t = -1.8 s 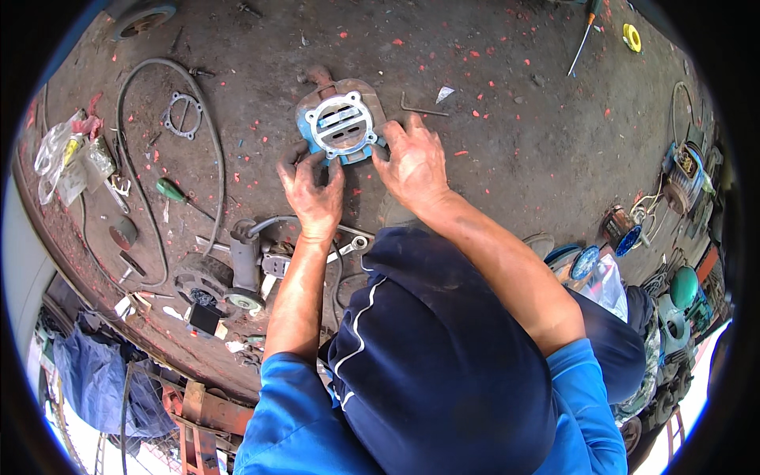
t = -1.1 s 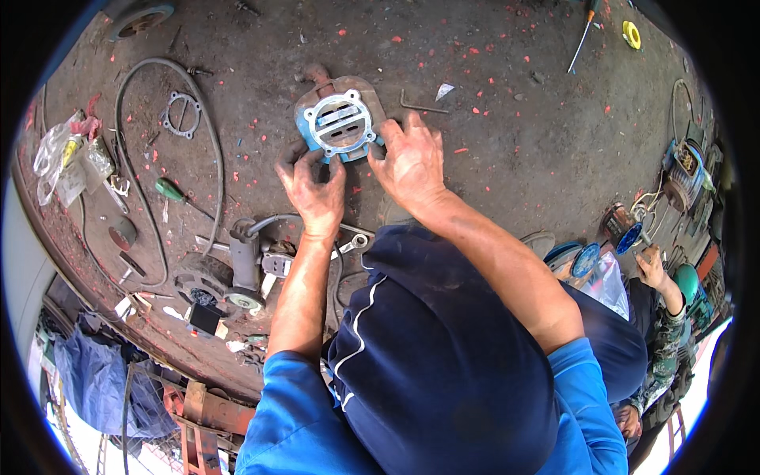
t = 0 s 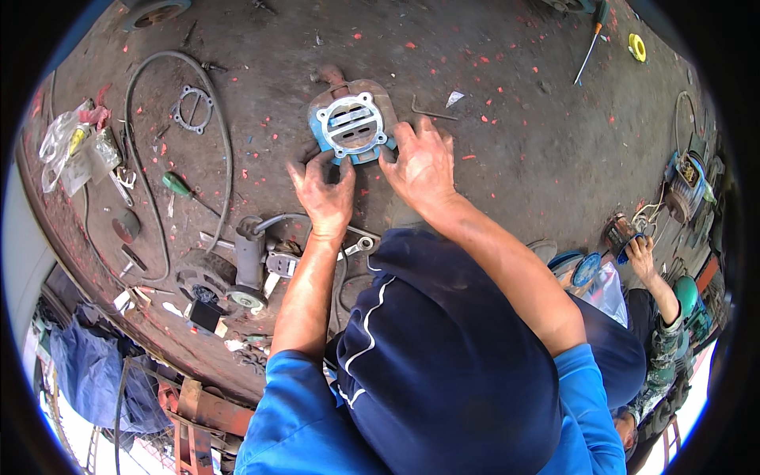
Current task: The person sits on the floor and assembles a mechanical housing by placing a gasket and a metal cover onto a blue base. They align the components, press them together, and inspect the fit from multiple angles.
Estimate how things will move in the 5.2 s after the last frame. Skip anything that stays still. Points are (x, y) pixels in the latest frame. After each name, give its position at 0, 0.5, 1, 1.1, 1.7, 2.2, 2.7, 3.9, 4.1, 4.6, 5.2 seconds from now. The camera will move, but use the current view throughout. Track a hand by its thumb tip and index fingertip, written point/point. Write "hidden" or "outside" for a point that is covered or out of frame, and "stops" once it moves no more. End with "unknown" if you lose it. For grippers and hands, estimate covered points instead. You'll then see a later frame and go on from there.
slotted gray metal cover plate: (283, 264) (283, 264) (283, 264) (283, 264) (283, 264) (283, 264) (292, 271) (320, 250) (324, 248) (324, 241) (304, 214)
left hand: (346, 162)/(331, 151) (345, 177)/(323, 167) (362, 208)/(355, 202) (354, 198)/(347, 192) (359, 244)/(344, 240) (316, 246)/(285, 273) (315, 263)/(280, 277) (281, 297)/(314, 211) (282, 295)/(320, 208) (286, 289)/(318, 205) (340, 222)/(274, 212)
right hand: (385, 155)/(396, 135) (405, 159)/(417, 138) (460, 158)/(452, 147) (468, 156)/(460, 142) (445, 203)/(436, 197) (419, 276)/(404, 277) (438, 256)/(423, 253) (424, 240)/(409, 222) (422, 239)/(407, 219) (429, 243)/(411, 221) (432, 239)/(411, 218)

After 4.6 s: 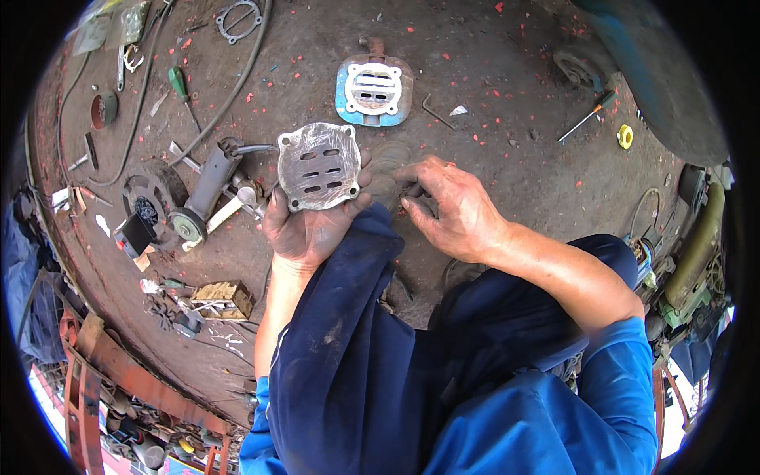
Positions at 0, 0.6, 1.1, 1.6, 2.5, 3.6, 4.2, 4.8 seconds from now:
slotted gray metal cover plate: (319, 166) (301, 144) (303, 137) (303, 139) (300, 140) (301, 133) stops
left hand: (266, 195)/(323, 138) (332, 163)/(273, 133) (333, 158)/(272, 131) (335, 157)/(272, 130) (333, 157)/(269, 133) (332, 150)/(270, 125) stops

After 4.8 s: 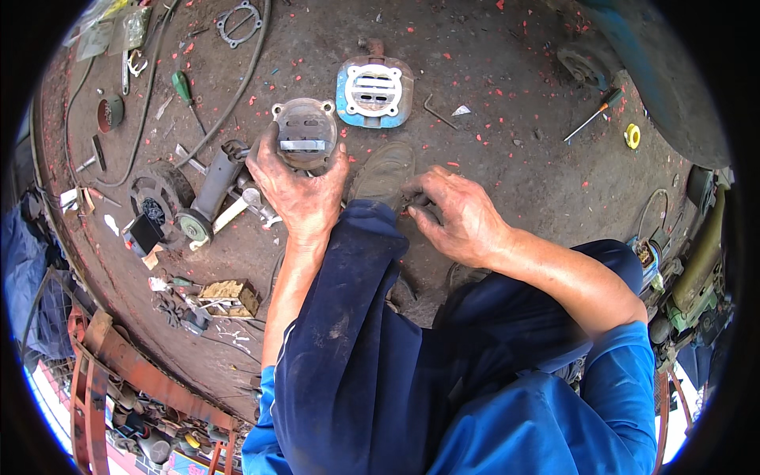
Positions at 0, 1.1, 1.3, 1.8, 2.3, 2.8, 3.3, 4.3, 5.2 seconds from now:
slotted gray metal cover plate: (305, 133) (355, 150) (366, 160) (382, 164) (421, 138) (420, 139) (419, 139) (418, 134) (374, 91)
left hand: (336, 150)/(273, 124) (302, 182)/(366, 119) (308, 184)/(370, 125) (320, 170)/(389, 135) (357, 149)/(389, 153) (374, 159)/(380, 158) (374, 161)/(378, 158) (388, 156)/(388, 158) (350, 122)/(342, 109)
right hand: (415, 214)/(417, 193) (400, 205)/(407, 106) (386, 209)/(397, 113) (399, 203)/(412, 124) (433, 179)/(449, 108) (434, 179)/(449, 108) (431, 177)/(447, 108) (433, 167)/(437, 97) (391, 116)/(390, 66)

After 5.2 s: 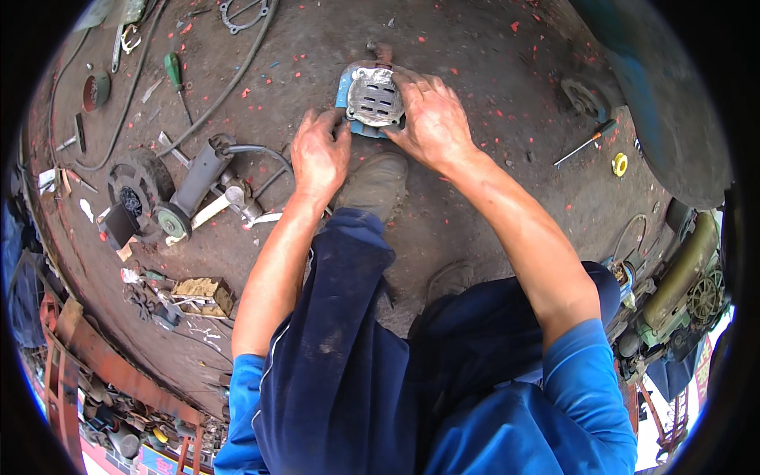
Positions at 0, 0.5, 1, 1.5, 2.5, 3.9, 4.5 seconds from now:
slotted gray metal cover plate: (376, 97) (380, 97) (428, 73) (389, 93) (386, 99) (414, 91) (383, 97)
right hand: (390, 125)/(397, 74) (395, 122)/(398, 73) (435, 102)/(450, 57) (405, 121)/(413, 69) (402, 128)/(407, 74) (421, 119)/(439, 70) (396, 125)/(404, 74)

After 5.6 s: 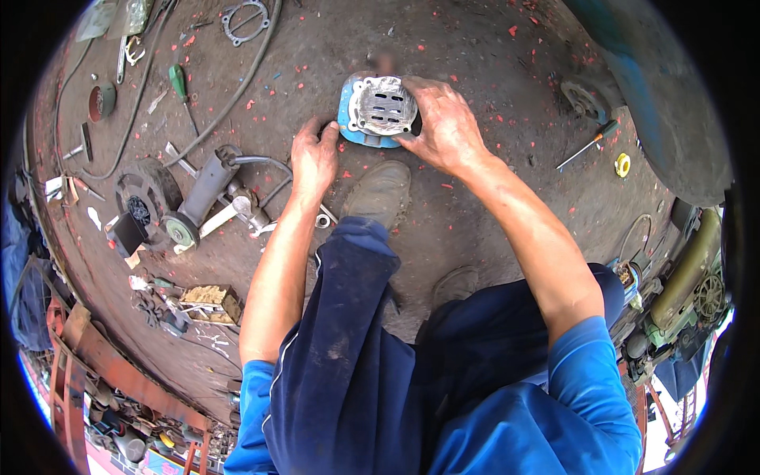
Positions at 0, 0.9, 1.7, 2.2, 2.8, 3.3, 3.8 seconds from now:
slotted gray metal cover plate: (387, 106) (409, 114) (399, 111) (378, 110) stops
left hand: (333, 125)/(331, 117) (342, 123)/(340, 121) (344, 123)/(340, 118) (348, 142)/(336, 117) (355, 141)/(343, 124) stops
right hand: (402, 133)/(408, 83) (433, 134)/(419, 86) (421, 136)/(413, 85) (398, 136)/(394, 85) (397, 136)/(393, 88) (403, 139)/(404, 88) (403, 139)/(400, 89)

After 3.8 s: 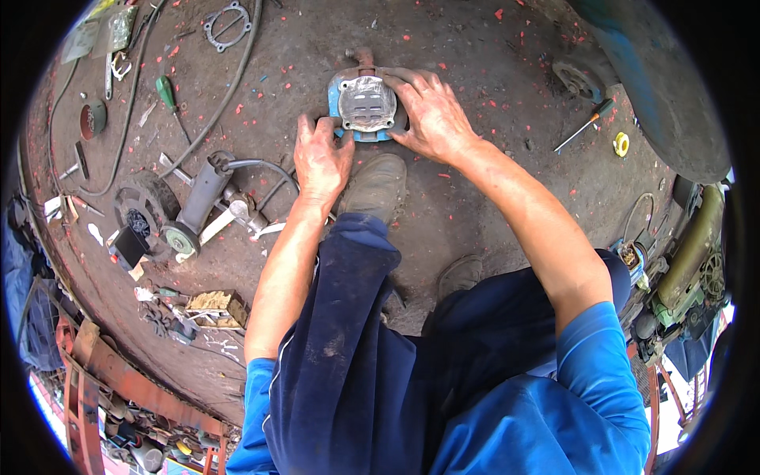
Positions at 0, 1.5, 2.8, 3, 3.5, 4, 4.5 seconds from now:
right hand: (396, 131)/(389, 80) (386, 137)/(400, 120) (404, 94)/(391, 75) stops

